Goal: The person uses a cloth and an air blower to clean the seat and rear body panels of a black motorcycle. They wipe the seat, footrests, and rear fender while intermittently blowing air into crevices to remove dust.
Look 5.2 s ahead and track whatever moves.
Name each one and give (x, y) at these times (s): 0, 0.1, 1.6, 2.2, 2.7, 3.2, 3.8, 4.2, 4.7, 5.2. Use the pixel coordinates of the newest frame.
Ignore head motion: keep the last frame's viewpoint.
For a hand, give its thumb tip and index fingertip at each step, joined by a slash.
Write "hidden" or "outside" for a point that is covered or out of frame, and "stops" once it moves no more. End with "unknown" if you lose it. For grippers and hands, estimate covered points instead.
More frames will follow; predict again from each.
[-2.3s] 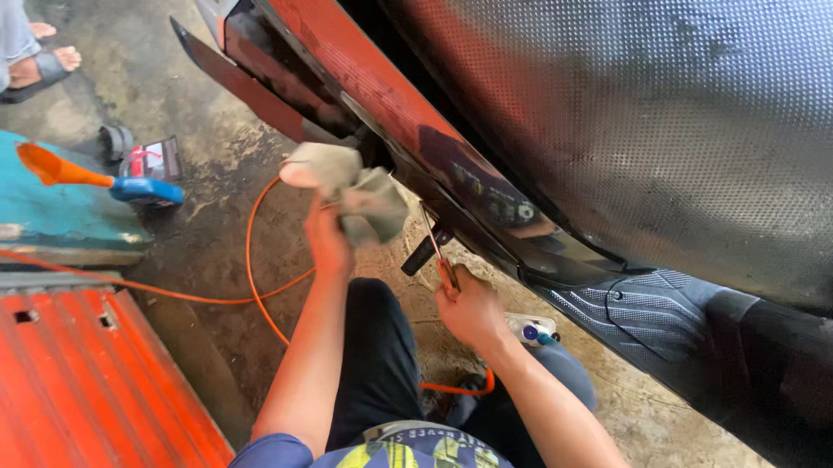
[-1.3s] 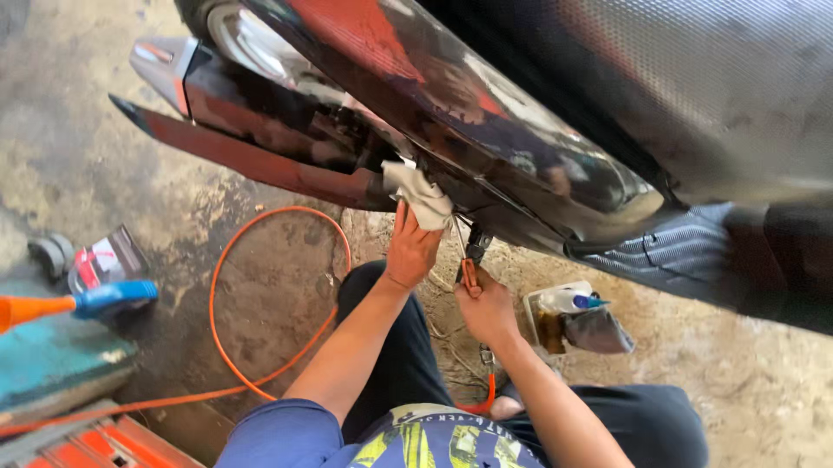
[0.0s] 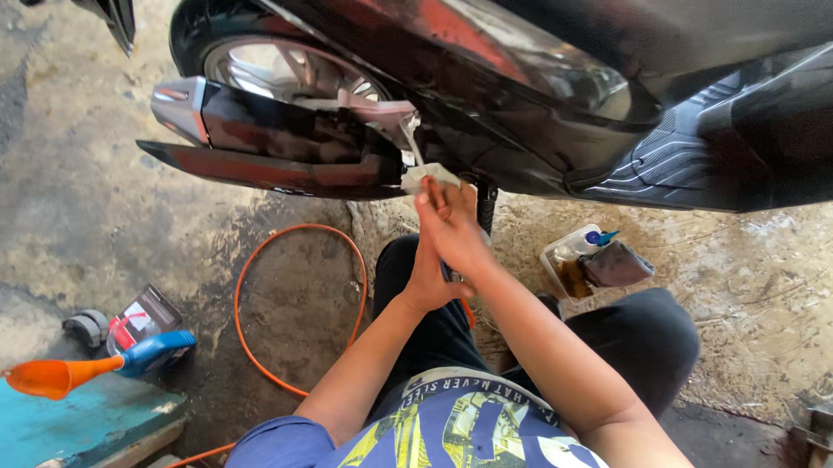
off-white cleaning cloth: (429, 177) (426, 188) (441, 210) (406, 185) (357, 174) (320, 178) (358, 174) (248, 142) (329, 160) (325, 126)
orange air blow gun with hose: (431, 198) (419, 206) (396, 259) (337, 260) (330, 287) (322, 291) (325, 266) (289, 288) (313, 263) (325, 257)
left hand: (473, 289)/(425, 198) (469, 286)/(424, 206) (413, 267)/(407, 289) (356, 263)/(365, 285) (347, 288)/(367, 305) (339, 289)/(360, 303) (343, 267)/(362, 289) (304, 284)/(331, 299) (329, 266)/(348, 283) (342, 258)/(361, 279)
right hand: (422, 198)/(430, 188) (423, 201)/(421, 195) (464, 187)/(451, 172) (385, 204)/(391, 199) (341, 200)/(342, 190) (295, 200)/(289, 190) (343, 201)/(330, 189) (262, 197)/(242, 190) (314, 195)/(306, 175) (340, 157)/(336, 137)

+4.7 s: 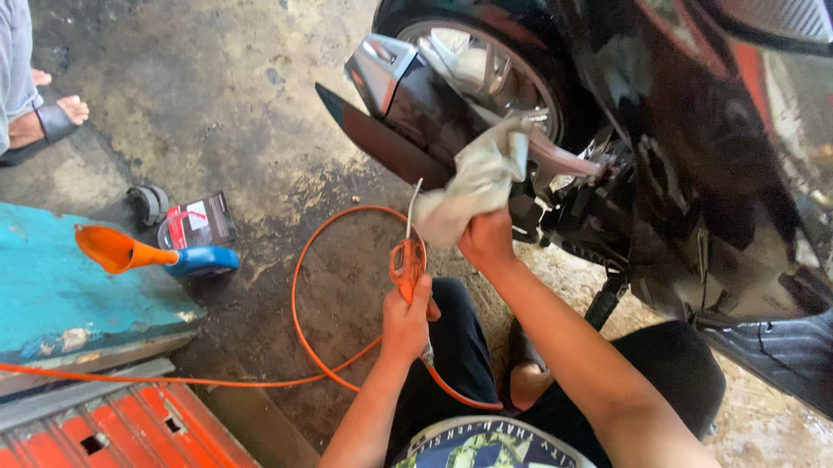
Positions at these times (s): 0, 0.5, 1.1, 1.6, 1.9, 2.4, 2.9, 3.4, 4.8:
off-white cleaning cloth: (478, 179) (483, 142) (493, 143) (495, 153) (421, 124) (422, 125) (462, 153) (499, 173) (539, 164)
orange air blow gun with hose: (407, 265) (422, 265) (437, 271) (420, 267) (406, 269) (406, 268) (407, 268) (415, 268) (463, 268)
left hand: (423, 277)/(430, 300) (439, 276)/(444, 303) (452, 284)/(453, 313) (437, 280)/(444, 300) (425, 276)/(436, 297) (424, 277)/(433, 299) (426, 280)/(431, 309) (432, 279)/(436, 306) (478, 282)/(473, 301)
right hand: (445, 204)/(446, 182) (483, 177)/(487, 157) (482, 190)/(483, 178) (471, 168)/(481, 181) (424, 131)/(433, 150) (399, 120)/(416, 136) (436, 148)/(441, 166) (509, 182)/(512, 191) (532, 179)/(539, 181)

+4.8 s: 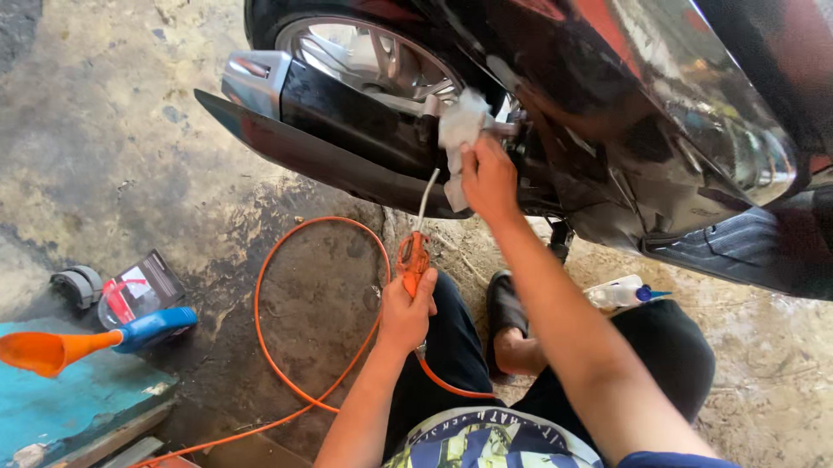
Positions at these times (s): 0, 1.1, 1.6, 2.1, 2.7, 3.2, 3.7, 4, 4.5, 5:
off-white cleaning cloth: (463, 134) hidden (505, 81) (489, 95) (472, 109) (433, 127) (480, 127) (441, 83) hidden hidden
orange air blow gun with hose: (414, 260) (438, 231) (433, 233) (435, 162) (432, 116) (466, 153) (481, 176) (523, 197) (516, 186) (509, 187)
left hand: (432, 270)/(434, 289) (456, 248)/(458, 252) (448, 243)/(464, 250) (448, 174)/(456, 194) (443, 127)/(438, 109) (462, 171)/(475, 165) (469, 134)/(477, 147) (470, 94)/(465, 100) (514, 5)/(521, 21) (529, 45)/(536, 56)
right hand: (460, 151)/(467, 150) (520, 32)/(526, 35) (469, 109)/(489, 60) (494, 70)/(506, 81) (482, 108)/(481, 98) (442, 171)/(463, 149) (463, 185)/(476, 185) (505, 185)/(493, 198) (497, 178)/(482, 194) (494, 175)/(484, 191)

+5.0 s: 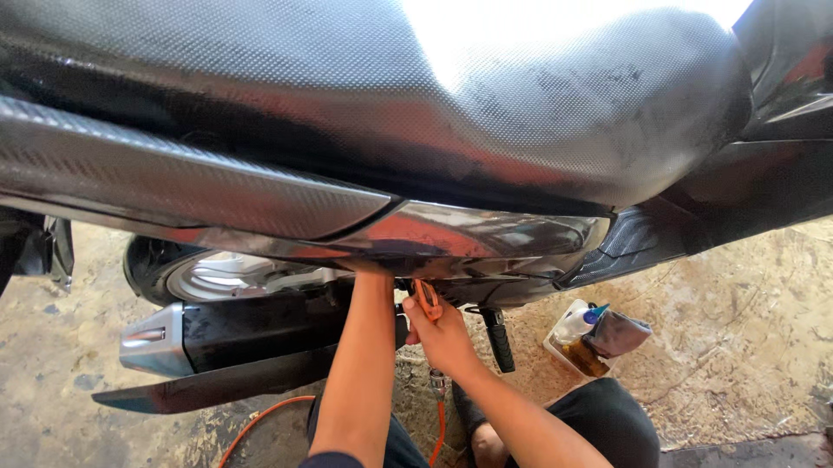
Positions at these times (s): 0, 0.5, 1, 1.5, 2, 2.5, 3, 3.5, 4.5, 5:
off-white cleaning cloth: hidden hidden hidden hidden hidden hidden (323, 291) (405, 264) (275, 288) (257, 251)
orange air blow gun with hose: (427, 300) (430, 300) (434, 300) (429, 300) (426, 301) (423, 305) (439, 368) (445, 360) (414, 353) (417, 362)
left hand: (382, 189)/(393, 190) (343, 197)/(370, 188) (332, 201)/(366, 183) (351, 190)/(372, 182) (352, 195)/(368, 183) (410, 223)/(409, 215) (370, 264)/(367, 251) (442, 280)/(437, 273) (351, 282)/(341, 250) (268, 210)/(235, 181)
right hand: (409, 300)/(410, 312) (409, 302)/(418, 327) (416, 302)/(423, 324) (408, 303)/(417, 321) (407, 303)/(413, 312) (405, 306)/(409, 313) (422, 367)/(428, 376) (426, 360)/(429, 368) (386, 361)/(387, 361) (393, 370)/(393, 362)

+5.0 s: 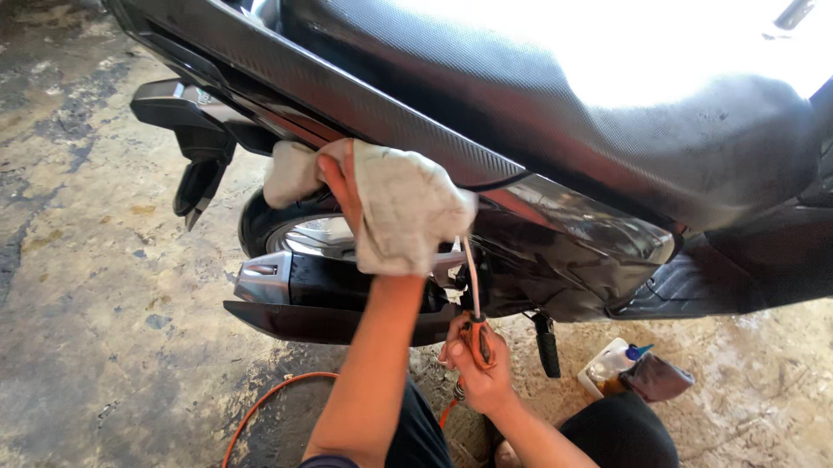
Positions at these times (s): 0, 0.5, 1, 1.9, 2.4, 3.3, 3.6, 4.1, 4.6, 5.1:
off-white cleaning cloth: (391, 204) (362, 195) (458, 220) (631, 283) (565, 338) (635, 291) (580, 232) (621, 305) (630, 271) (615, 277)
orange air blow gun with hose: (478, 342) (479, 332) (514, 366) (591, 405) (571, 384) (569, 326) (456, 315) (501, 314) (484, 330) (471, 337)
left hand: (402, 175)/(380, 150) (426, 167)/(403, 140) (446, 185)/(456, 177) (627, 314)/(646, 288) (558, 322)/(558, 314) (582, 386)/(579, 314) (497, 340)/(485, 299) (502, 352)/(500, 323) (482, 348)/(479, 344) (470, 352)/(474, 347)
right hand: (457, 343)/(453, 340) (456, 333)/(448, 326) (495, 357)/(489, 346) (577, 391)/(562, 386) (554, 374)/(550, 367) (668, 357)/(634, 282) (552, 249)/(567, 220) (608, 252)/(638, 241) stops

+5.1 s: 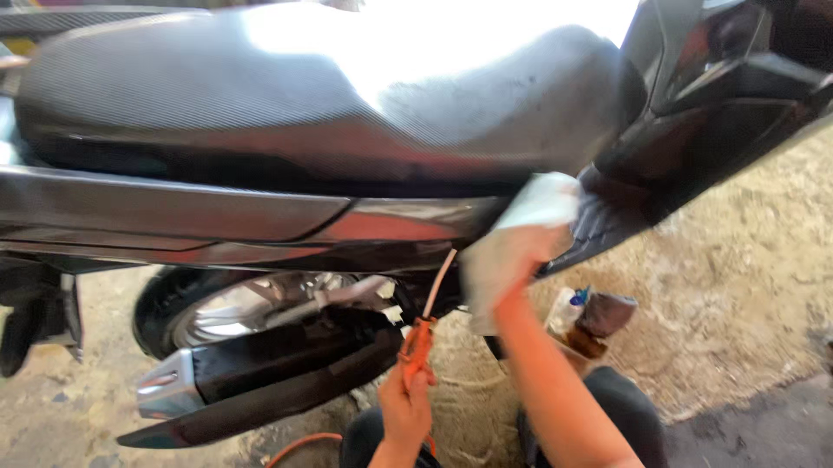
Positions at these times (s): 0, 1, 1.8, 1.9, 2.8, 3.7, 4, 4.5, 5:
off-white cleaning cloth: (518, 244) (491, 326) (509, 275) (515, 277) (469, 231) (336, 243) (401, 293) (491, 281) (455, 272)
orange air blow gun with hose: (416, 351) (426, 367) (435, 363) (442, 354) (343, 414) (335, 435) (352, 414) (397, 384) (366, 393)
left hand: (418, 368)/(424, 358) (428, 382)/(434, 360) (443, 380)/(434, 368) (447, 374)/(437, 363) (358, 427)/(377, 413) (349, 449)/(378, 410) (358, 433)/(387, 420) (404, 410)/(419, 428) (373, 424)/(396, 430)
right hand: (501, 220)/(530, 203) (494, 249)/(523, 235) (488, 241)/(519, 224) (522, 222)/(550, 216) (413, 227)/(457, 194) (277, 290)/(262, 259) (380, 291)/(377, 279) (484, 302)/(498, 281) (425, 285)/(427, 268)

